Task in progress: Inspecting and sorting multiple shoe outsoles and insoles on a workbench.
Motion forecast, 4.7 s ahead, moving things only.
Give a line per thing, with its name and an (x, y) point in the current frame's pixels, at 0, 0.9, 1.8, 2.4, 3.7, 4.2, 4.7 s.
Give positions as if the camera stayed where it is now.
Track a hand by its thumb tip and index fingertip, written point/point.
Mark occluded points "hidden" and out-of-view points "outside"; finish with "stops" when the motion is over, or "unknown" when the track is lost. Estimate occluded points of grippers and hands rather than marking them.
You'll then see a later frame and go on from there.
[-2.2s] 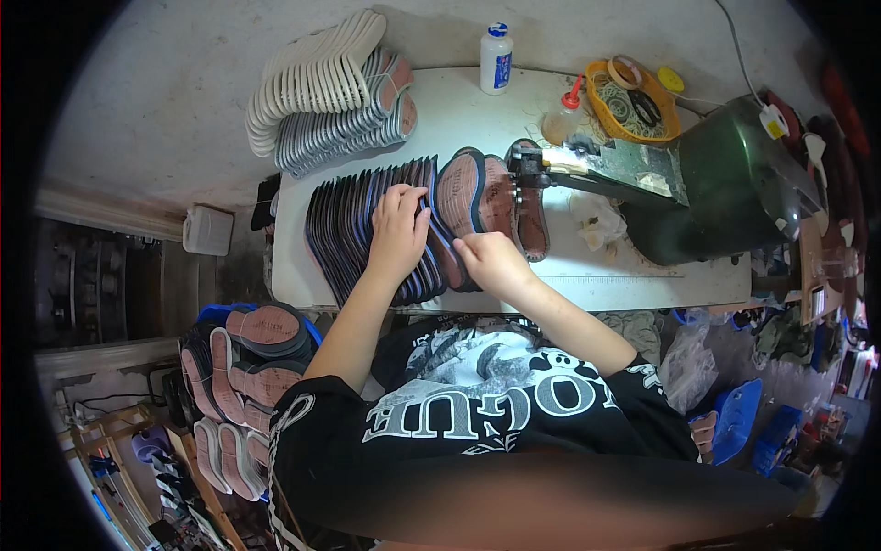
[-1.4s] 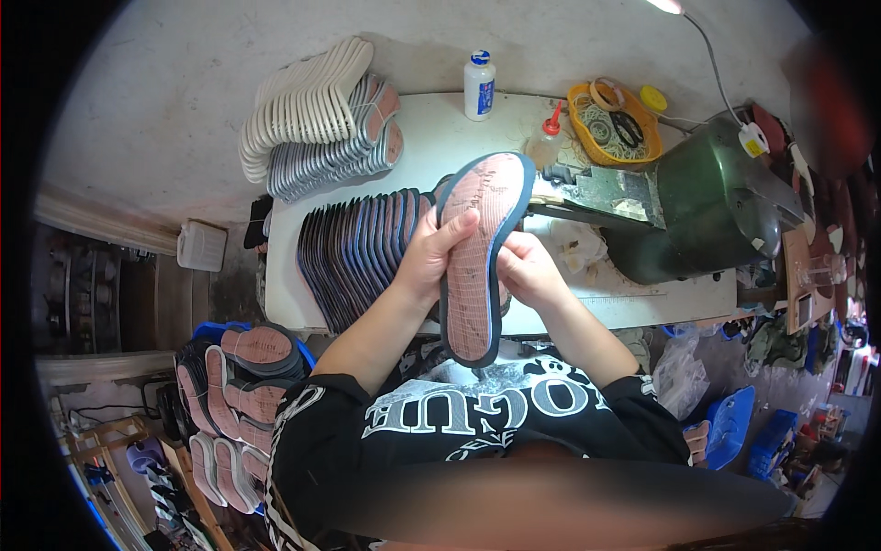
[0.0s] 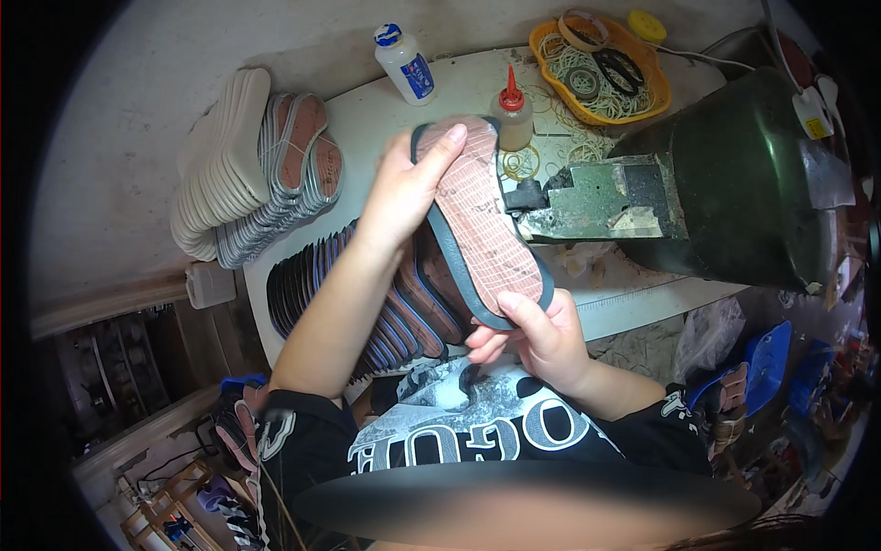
pink insole with dark gray edging: (478, 223) (436, 241) (514, 290) (476, 225) (439, 267) (484, 268) (487, 228)
left hand: (456, 134)/(441, 130) (466, 222)/(438, 202) (488, 209)/(460, 265) (483, 237)/(477, 195) (462, 241)/(424, 235) (482, 266)/(447, 285) (474, 169)/(444, 195)
right hand: (508, 297)/(480, 325) (502, 232)/(463, 248) (529, 366)/(512, 344) (492, 262)/(475, 261) (496, 244)/(469, 257) (478, 297)/(473, 273) (502, 292)/(497, 303)

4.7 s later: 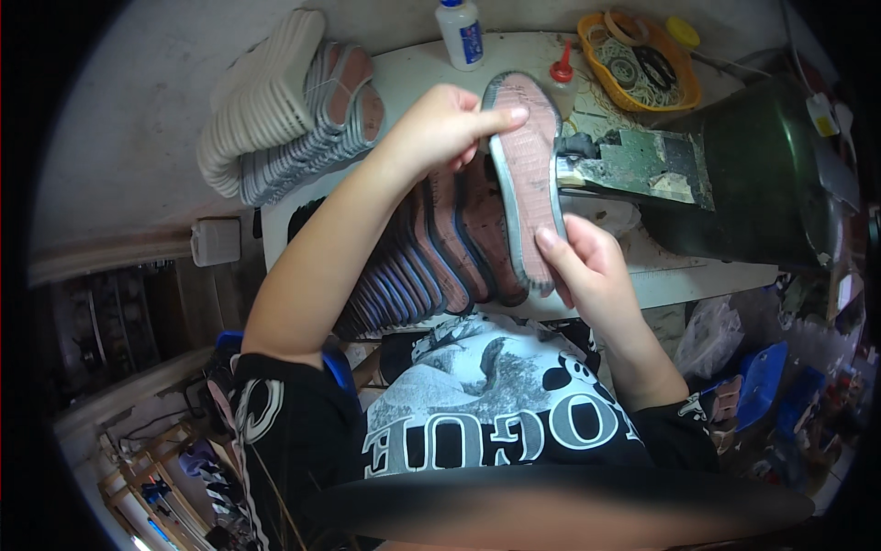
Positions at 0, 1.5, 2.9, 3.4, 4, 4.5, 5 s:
pink insole with dark gray edging: (527, 182) (477, 258) stops
pink insole with dark gray edging: hidden (424, 237) (532, 210) (529, 172) (505, 168) (466, 216) (545, 259)
left hand: (528, 117)/(493, 142) (411, 264)/(407, 249) (500, 124)/(502, 121) (518, 84)/(500, 96) (527, 163)/(503, 134) (522, 173)/(485, 175) (543, 174)/(515, 216)
right hand: (544, 236)/(535, 250) (452, 298)/(451, 273) (551, 296)/(531, 305) (557, 232)/(520, 245) (554, 191)/(511, 203) (558, 174)/(528, 196) (568, 227)/(544, 228)

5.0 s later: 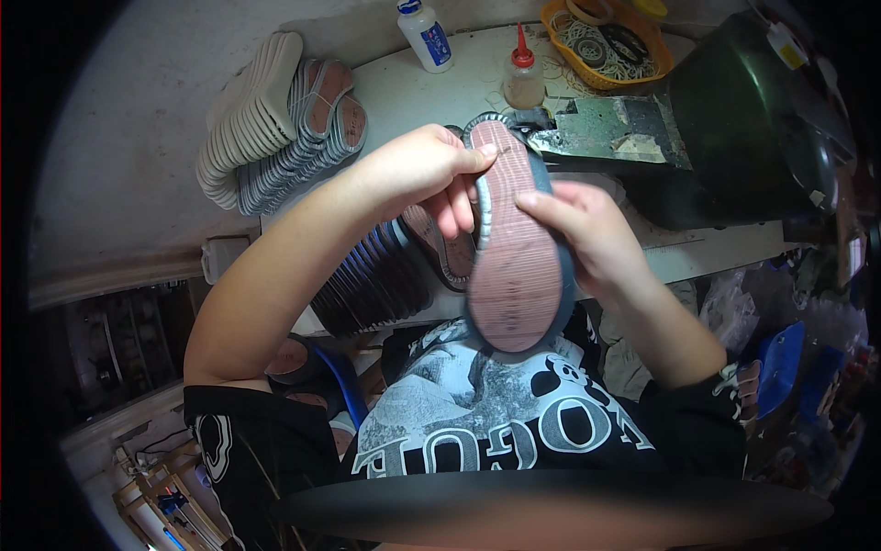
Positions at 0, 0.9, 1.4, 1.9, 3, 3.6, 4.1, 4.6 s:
pink insole with dark gray edging: (512, 234) (487, 165) (484, 163) (461, 178) (498, 188) (478, 179) (466, 161) (437, 174)
left hand: (501, 151)/(479, 196) (490, 145)/(481, 133) (498, 144)/(503, 83) (486, 152)/(443, 137) (484, 148)/(443, 168) (388, 212)/(350, 184) (417, 248)/(394, 212) (416, 248)/(398, 222)
right hand: (528, 198)/(507, 203) (499, 185)/(479, 188) (497, 186)/(469, 195) (516, 166)/(485, 184) (547, 258)/(540, 272) (498, 263)/(526, 266) (437, 266)/(448, 256) (498, 228)/(474, 192)

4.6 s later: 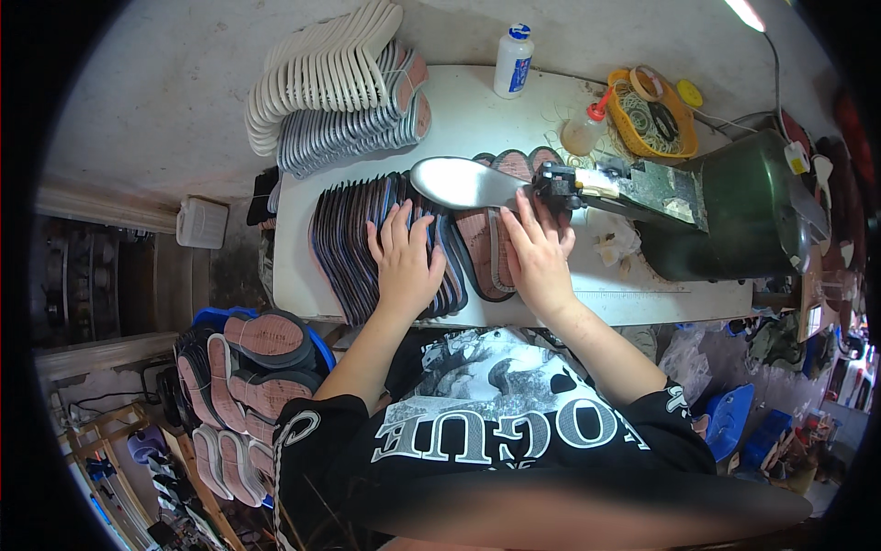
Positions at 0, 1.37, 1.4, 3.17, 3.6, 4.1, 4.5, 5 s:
pink insole with dark gray edging: (479, 185) (478, 147) (476, 146) (501, 210) stops
pink insole with dark gray edging: hidden hidden hidden (531, 251) (537, 215) (562, 200) (557, 164) (536, 170)
left hand: (437, 250)/(426, 220) (438, 250)/(428, 218) (438, 250)/(429, 218) (541, 201)/(541, 181) (543, 166)/(535, 152) (556, 127)/(551, 125) (576, 129)/(558, 80) (559, 172)/(539, 151)
right hand: (524, 248)/(514, 210) (458, 160)/(458, 154) (456, 157)/(456, 151) (555, 262)/(539, 278) (560, 221)/(549, 237) (582, 269)/(547, 281) (573, 212)/(540, 213) (583, 190)/(542, 197)

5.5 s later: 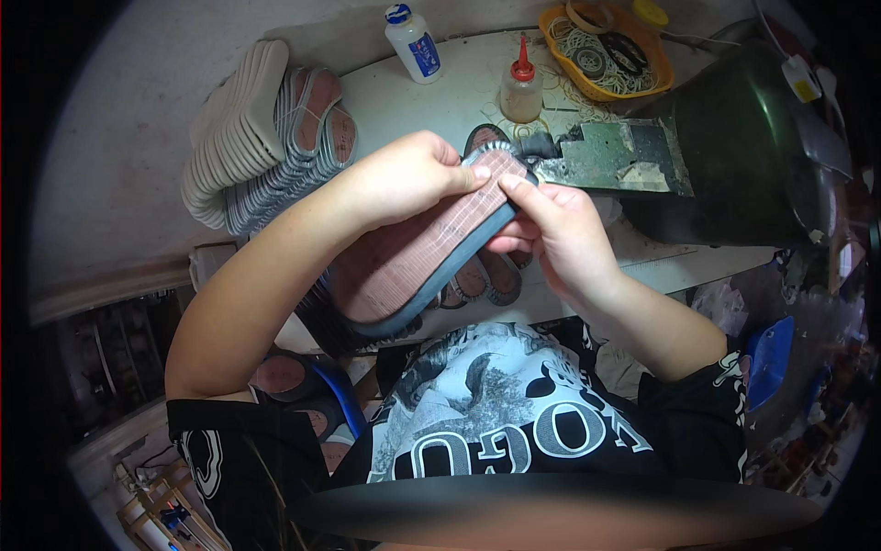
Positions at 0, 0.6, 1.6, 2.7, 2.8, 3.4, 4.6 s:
pink insole with dark gray edging: (427, 245) (524, 241) (482, 170) (494, 241) (499, 231) (492, 187) (432, 218)
left hand: (485, 178)/(457, 202) (506, 158)/(462, 210) (483, 145)/(461, 93) (500, 182)/(468, 226) (502, 189)/(469, 227) (467, 119)/(451, 154) (337, 261)/(344, 233)
right hand: (512, 179)/(493, 200) (532, 319)/(516, 294) (490, 217)/(469, 220) (501, 249)/(495, 223) (508, 232)/(500, 213) (526, 202)/(507, 218) (440, 296)/(443, 287)

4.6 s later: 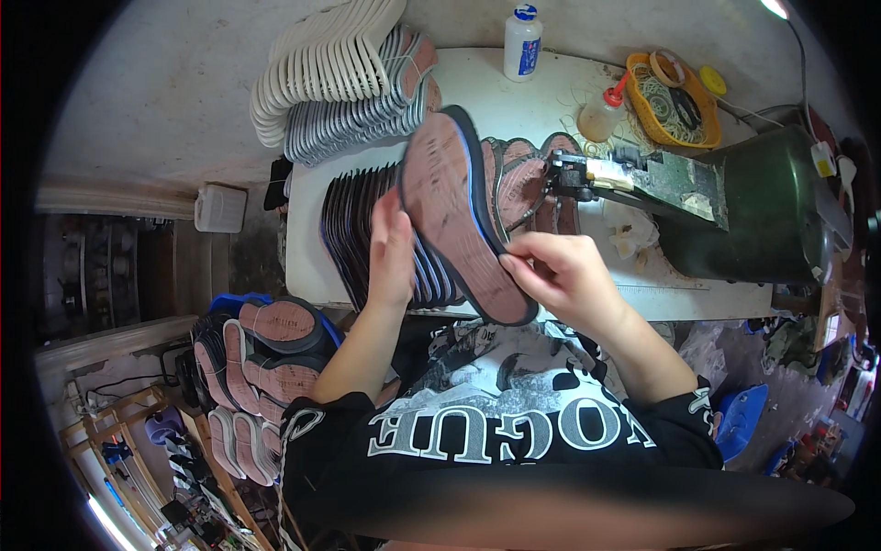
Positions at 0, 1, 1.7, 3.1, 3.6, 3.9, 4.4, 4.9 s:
pink insole with dark gray edging: (461, 214) (560, 199) (577, 149) (524, 220) (587, 216) (572, 171) (566, 170) (568, 159)
left hand: (395, 211)/(406, 188) (535, 122)/(540, 128) (583, 140)/(607, 94) (577, 153)/(551, 173) (591, 141)/(539, 165) (587, 125)/(556, 121) (575, 146)/(544, 100) (575, 159)/(561, 125)
right hand: (509, 267)/(511, 259) (594, 233)/(576, 263) (591, 189)/(557, 194) (600, 162)/(581, 172) (589, 270)/(571, 260) (579, 197)/(559, 194) (568, 208)/(543, 212) (601, 179)/(569, 181)

